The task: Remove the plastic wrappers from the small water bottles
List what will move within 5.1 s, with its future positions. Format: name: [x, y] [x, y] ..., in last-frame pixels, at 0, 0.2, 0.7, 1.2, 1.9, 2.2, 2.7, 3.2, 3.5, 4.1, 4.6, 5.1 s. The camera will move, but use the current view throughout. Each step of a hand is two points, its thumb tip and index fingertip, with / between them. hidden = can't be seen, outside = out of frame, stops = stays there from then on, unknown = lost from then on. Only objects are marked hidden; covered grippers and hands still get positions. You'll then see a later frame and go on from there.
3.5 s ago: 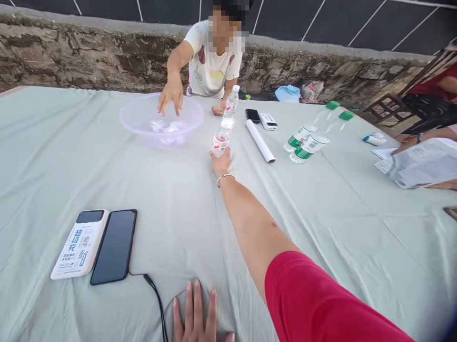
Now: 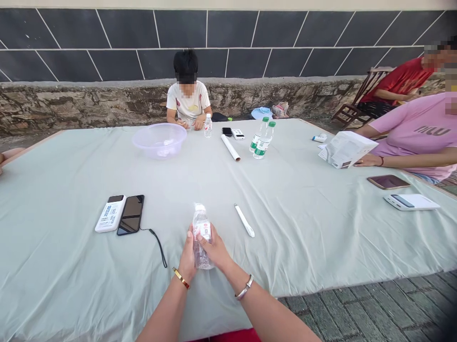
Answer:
small water bottle with red and white label: [203, 237] [203, 233] [202, 233] [204, 229] [208, 219] [211, 215] [212, 224] [206, 241] [207, 255] [228, 210] [232, 192] [224, 194]
clear plastic wrap: [203, 236] [202, 230] [200, 230] [195, 224] [197, 215] [198, 209] [194, 234] [189, 253] [180, 260] [175, 230] [176, 234] [186, 234]
left hand: [189, 229]/[196, 222] [201, 230]/[199, 221] [194, 224]/[192, 237] [188, 224]/[187, 236] [194, 230]/[191, 243] [198, 236]/[197, 249] [171, 228]/[182, 227] [183, 218]/[181, 232] [154, 218]/[153, 238] [145, 224]/[139, 241] [163, 230]/[157, 245] [187, 237]/[179, 252]
right hand: [202, 233]/[202, 223] [197, 236]/[205, 220] [195, 240]/[209, 219] [200, 231]/[209, 215] [204, 223]/[218, 206] [204, 220]/[219, 203] [217, 214]/[208, 212] [215, 224]/[196, 232] [212, 244]/[200, 244] [223, 214]/[227, 202] [224, 195]/[235, 187] [217, 213]/[229, 188]

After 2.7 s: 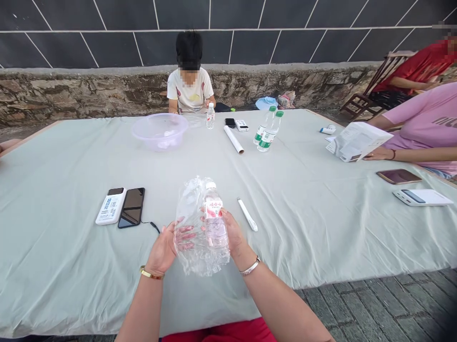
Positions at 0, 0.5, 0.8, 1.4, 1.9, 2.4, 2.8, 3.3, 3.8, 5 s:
small water bottle with red and white label: [215, 219] [208, 235] [210, 250] [231, 204] [235, 185] [228, 188] stops
clear plastic wrap: [196, 228] [192, 249] [182, 258] [177, 224] [177, 229] [188, 229] [171, 272] [195, 248] [182, 228] [190, 226]
left hand: [172, 223]/[184, 221] [185, 213]/[182, 227] [154, 214]/[153, 234] [146, 218]/[140, 235] [164, 225]/[158, 239] [189, 232]/[181, 247] [159, 234]/[151, 247] [181, 257]/[183, 248] [164, 217]/[160, 216] [185, 222]/[186, 213]
right hand: [220, 209]/[210, 207] [218, 218]/[198, 226] [214, 239]/[203, 238] [226, 209]/[230, 196] [227, 188]/[238, 180] [220, 208]/[233, 182] [193, 292]/[171, 273] [209, 253]/[203, 249] [199, 251]/[204, 250] [193, 235]/[191, 220]

